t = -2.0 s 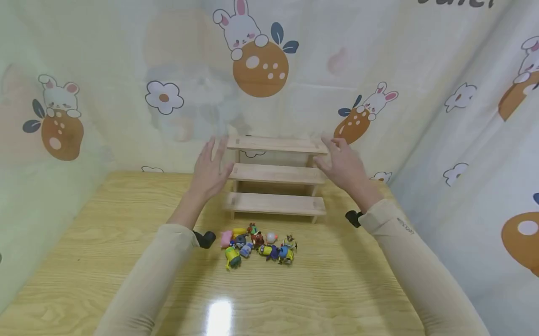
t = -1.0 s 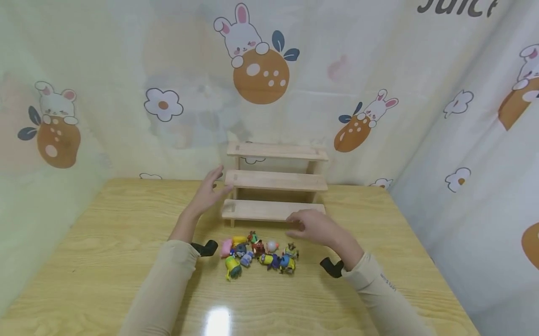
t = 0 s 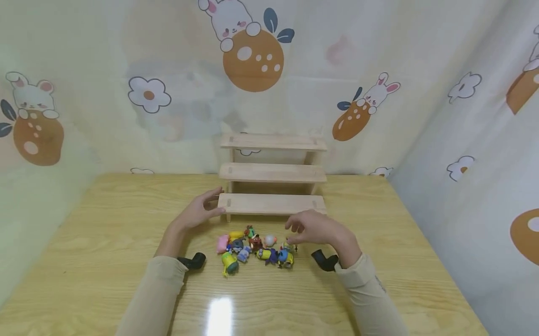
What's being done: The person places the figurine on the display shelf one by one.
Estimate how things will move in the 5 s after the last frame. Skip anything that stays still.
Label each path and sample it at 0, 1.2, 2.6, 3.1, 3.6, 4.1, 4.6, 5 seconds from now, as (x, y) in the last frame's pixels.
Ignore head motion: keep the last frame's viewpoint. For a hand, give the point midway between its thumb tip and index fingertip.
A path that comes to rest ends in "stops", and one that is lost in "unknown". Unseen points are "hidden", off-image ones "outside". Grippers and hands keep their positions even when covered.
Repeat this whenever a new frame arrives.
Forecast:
pale yellow minion figurine with brown hat: (290, 246) (288, 243) (287, 235) (285, 236) (285, 235) (283, 229) (285, 208) (279, 186)
right hand: (295, 235) (295, 240) (294, 229) (294, 230) (295, 228) (293, 220) (295, 201) (288, 180)

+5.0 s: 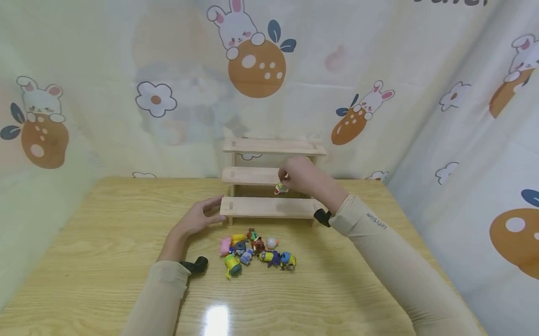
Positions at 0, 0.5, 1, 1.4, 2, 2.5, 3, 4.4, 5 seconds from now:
pale yellow minion figurine with brown hat: (281, 188) (263, 159) (256, 142) (248, 140) (240, 140) stops
right hand: (290, 181) (272, 153) (265, 136) (258, 134) (250, 133) (251, 135) (249, 133) (257, 170) (278, 227)

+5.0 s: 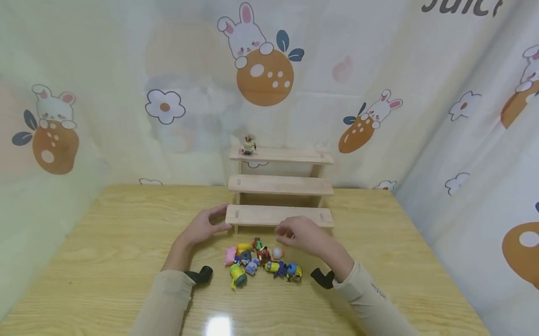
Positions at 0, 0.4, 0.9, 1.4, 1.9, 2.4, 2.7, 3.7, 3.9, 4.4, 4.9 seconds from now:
yellow minion figurine in blue overalls: (294, 272) (294, 272) (294, 272) (293, 265) (296, 256) (295, 250) (295, 250) (293, 251) (293, 251) (291, 245) (286, 193)
right hand: (284, 235) (293, 258) (300, 267) (302, 263) (302, 255) (300, 248) (300, 248) (300, 248) (299, 248) (298, 241) (294, 193)

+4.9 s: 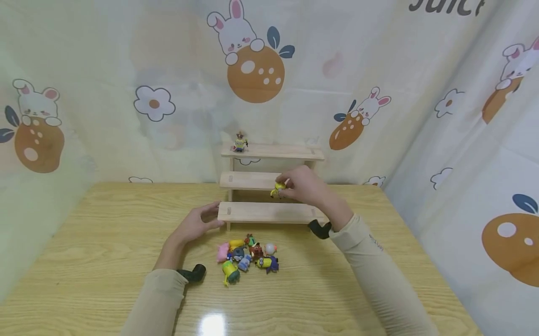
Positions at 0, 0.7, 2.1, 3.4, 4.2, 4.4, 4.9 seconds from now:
yellow minion figurine in blue overalls: (278, 189) (269, 151) (256, 144) stops
right hand: (286, 190) (276, 151) (263, 142) (280, 160) (269, 247) (270, 257) (274, 261)

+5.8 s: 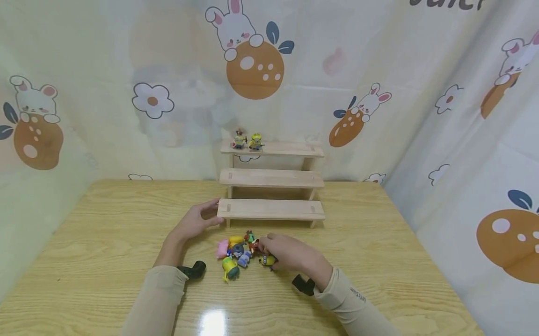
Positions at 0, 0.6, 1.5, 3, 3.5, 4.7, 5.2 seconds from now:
minion figurine with dark purple cape: (269, 260) (272, 254) (276, 242) (283, 235) (281, 236) (282, 236) (286, 208)
right hand: (277, 257) (277, 253) (281, 238) (290, 232) (287, 236) (290, 232) (293, 205)

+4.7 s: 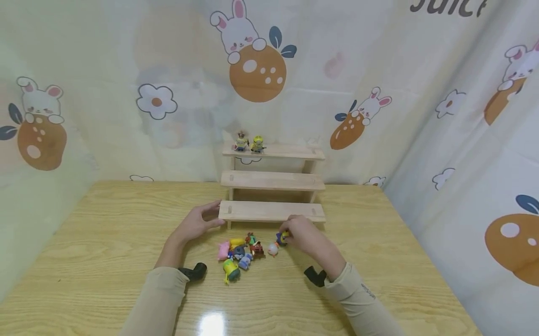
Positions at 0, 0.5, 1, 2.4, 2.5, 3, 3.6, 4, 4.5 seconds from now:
minion figurine with dark purple cape: (283, 238) (287, 210) (284, 165) (274, 146) stops
right hand: (291, 234) (294, 206) (292, 163) (282, 142) (282, 142) (283, 141) (294, 150) (299, 183) (300, 194)

